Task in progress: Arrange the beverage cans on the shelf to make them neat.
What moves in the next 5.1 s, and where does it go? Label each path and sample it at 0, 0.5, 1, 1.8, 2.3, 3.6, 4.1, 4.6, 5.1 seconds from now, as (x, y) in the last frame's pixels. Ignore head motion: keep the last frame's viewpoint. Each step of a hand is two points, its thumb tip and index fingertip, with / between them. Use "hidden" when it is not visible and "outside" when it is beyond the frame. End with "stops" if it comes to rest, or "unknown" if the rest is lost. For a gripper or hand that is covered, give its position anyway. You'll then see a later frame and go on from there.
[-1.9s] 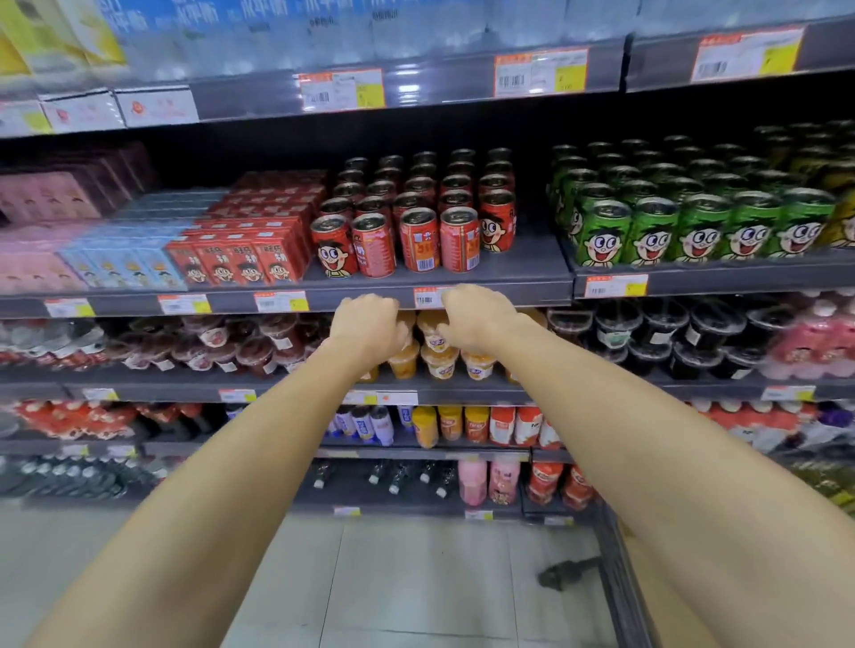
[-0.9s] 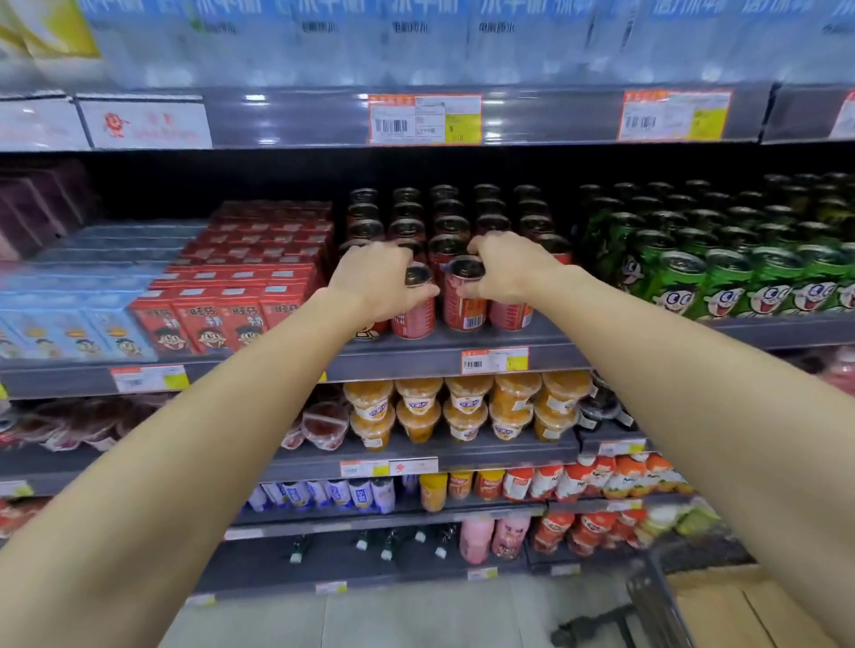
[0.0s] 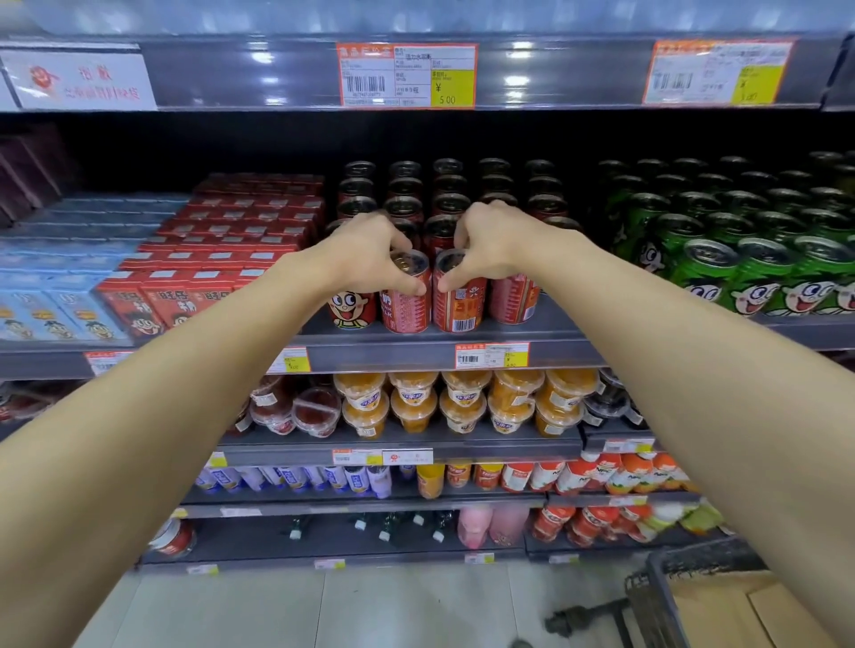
red cartoon milk can: (444, 230) (444, 230) (444, 230) (444, 230) (444, 230) (444, 230) (449, 237) (457, 242) (456, 242)
left hand: (426, 291)/(405, 247) (387, 272)/(350, 248) (367, 278)/(351, 235) (370, 289)/(357, 247) (369, 265)/(348, 239) (371, 247)/(343, 236) (469, 240)/(442, 218) (472, 248)/(451, 235) (471, 242)/(457, 233)
right hand: (436, 288)/(460, 242) (466, 251)/(493, 236) (507, 274)/(515, 232) (504, 287)/(506, 253) (475, 238)/(502, 227) (397, 245)/(389, 208) (495, 240)/(505, 208) (499, 248)/(496, 220) (503, 248)/(501, 220)

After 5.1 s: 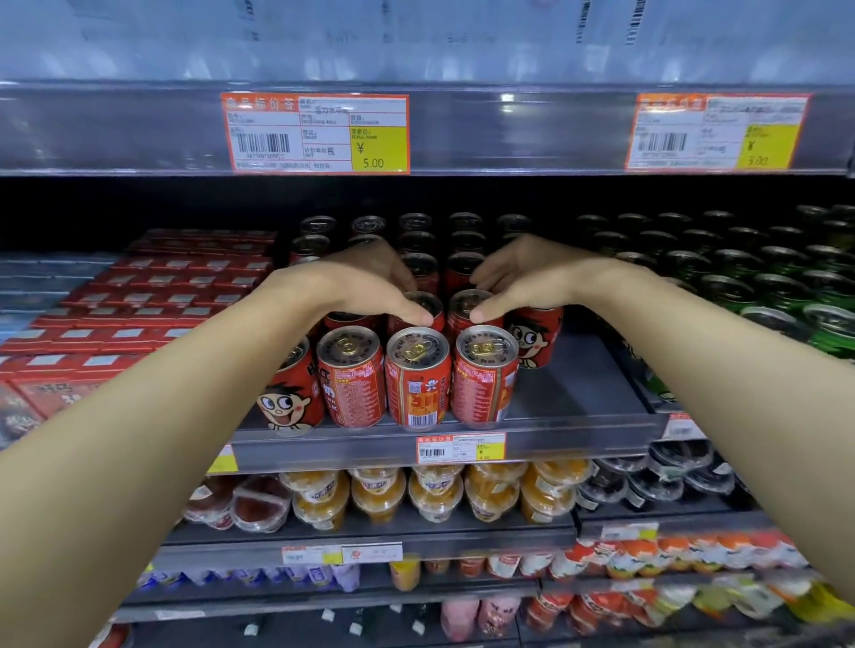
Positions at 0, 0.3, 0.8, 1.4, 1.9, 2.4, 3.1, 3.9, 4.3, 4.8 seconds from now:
red cartoon milk can: (533, 337) (533, 329) (533, 325) (533, 333) (541, 362) (543, 369) (543, 376) stops
red cartoon milk can: hidden hidden (534, 274) (534, 274) (534, 274) (534, 274) (529, 287) (524, 306) (528, 311) (527, 315)
red cartoon milk can: hidden hidden (525, 243) (525, 243) (525, 243) (525, 243) (525, 243) (525, 243) (525, 243) (524, 264)
left hand: (432, 314)/(418, 300) (440, 296)/(418, 298) (492, 276)/(464, 259) (490, 287)/(471, 256) (491, 286)/(471, 274) (491, 282)/(468, 275) (482, 248)/(464, 245) (476, 258)/(463, 246) (480, 256)/(464, 249) (484, 227)/(471, 225)
right hand: (471, 319)/(470, 284) (514, 299)/(518, 270) (524, 316)/(533, 298) (526, 321)/(531, 293) (540, 351)/(534, 316) (542, 363)/(534, 322) (517, 279)/(526, 262) (521, 311)/(512, 284) (537, 314)/(515, 288) (516, 261)/(512, 235)

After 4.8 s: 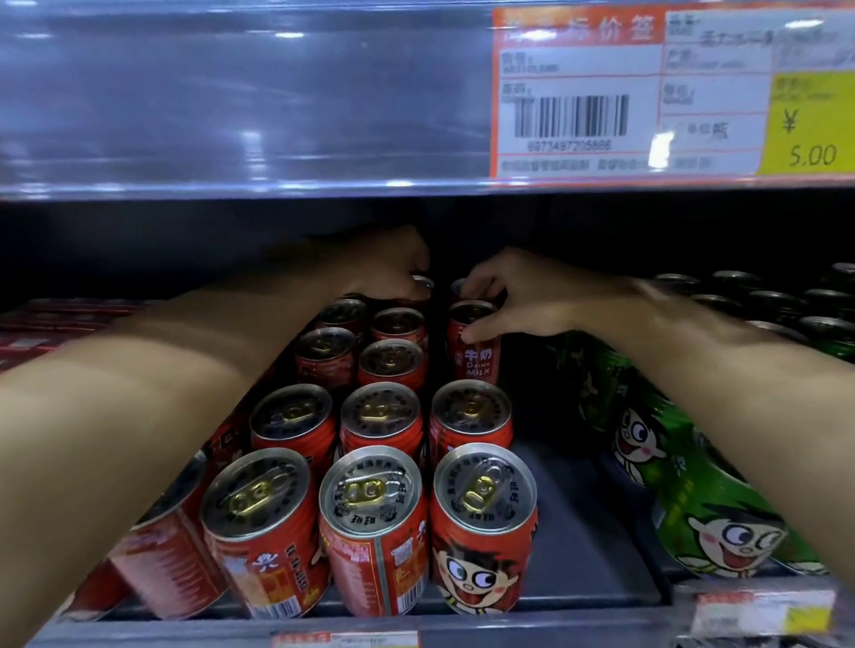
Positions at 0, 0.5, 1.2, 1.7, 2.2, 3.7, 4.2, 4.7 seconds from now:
red cartoon milk can: (474, 341) (474, 342) (470, 352) (460, 363) (464, 360) (464, 360) (464, 360) hidden
red cartoon milk can: (464, 287) (464, 287) (464, 287) (467, 297) (469, 303) (455, 322) (458, 321) hidden
left hand: (426, 293)/(412, 290) (432, 294)/(425, 291) (418, 306)/(417, 300) (414, 289)/(419, 286) (368, 289)/(346, 301) unknown
right hand: (461, 338)/(461, 303) (459, 328)/(458, 293) (455, 351)/(452, 328) (435, 345)/(435, 340) (450, 307)/(473, 270) (445, 328)/(446, 319) (374, 275)/(402, 280) (276, 284)/(293, 276)

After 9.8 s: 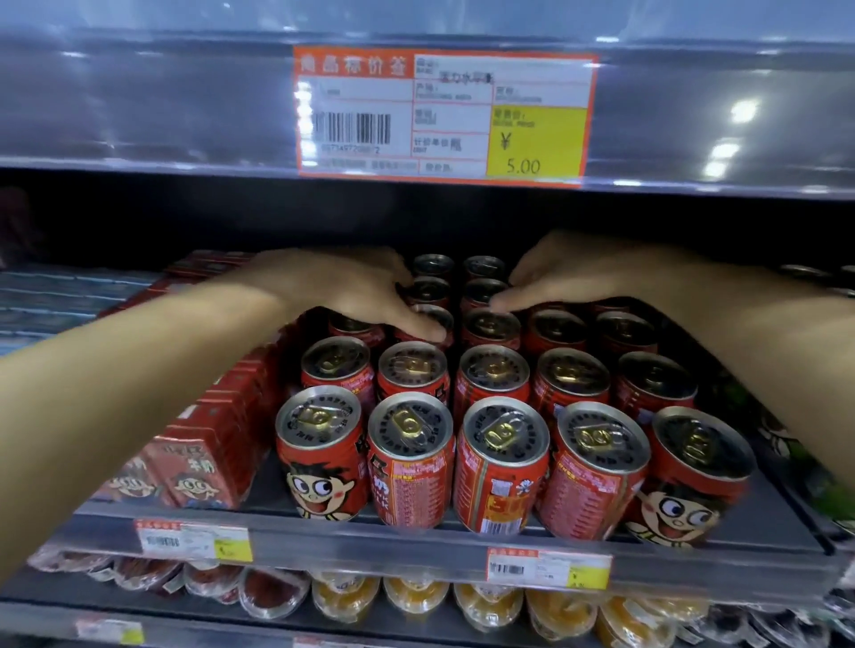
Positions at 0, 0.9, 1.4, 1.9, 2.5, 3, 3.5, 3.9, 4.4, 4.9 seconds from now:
red cartoon milk can: (322, 452) (322, 452) (322, 452) (322, 452) (322, 452) (324, 464) (323, 468) (318, 471) (315, 476) (311, 481)
red cartoon milk can: (410, 461) (410, 461) (410, 461) (410, 461) (406, 477) (405, 477) (410, 469) (401, 485) (406, 479) (406, 475)

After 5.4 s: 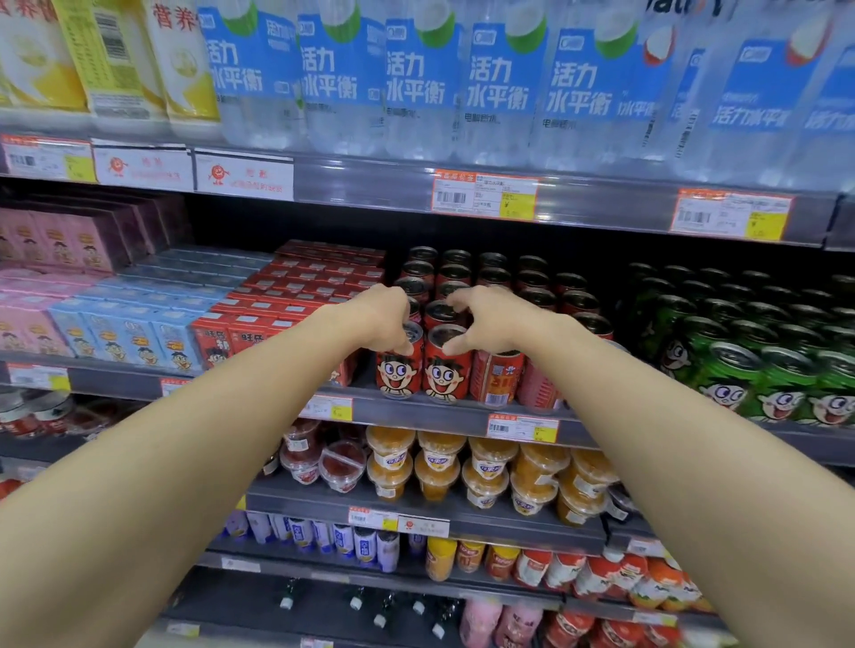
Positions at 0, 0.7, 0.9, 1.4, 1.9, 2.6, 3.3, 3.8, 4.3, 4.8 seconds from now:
red cartoon milk can: (538, 389) (560, 377) (556, 376) (554, 376) (552, 375) (552, 377) (553, 375) stops
left hand: (413, 351)/(400, 316) (518, 360)/(503, 321) (512, 361)/(501, 318) (515, 358)/(500, 319) (526, 364)/(490, 336) (529, 358)/(493, 322) (536, 355)/(494, 329) (532, 359)/(492, 338) (520, 367)/(492, 333) (520, 364)/(501, 320)
right hand: (442, 346)/(449, 296) (530, 349)/(564, 328) (529, 355)/(566, 331) (536, 363)/(562, 335) (523, 354)/(560, 330) (542, 365)/(545, 316) (537, 364)/(550, 314) (531, 363)/(553, 321) stops

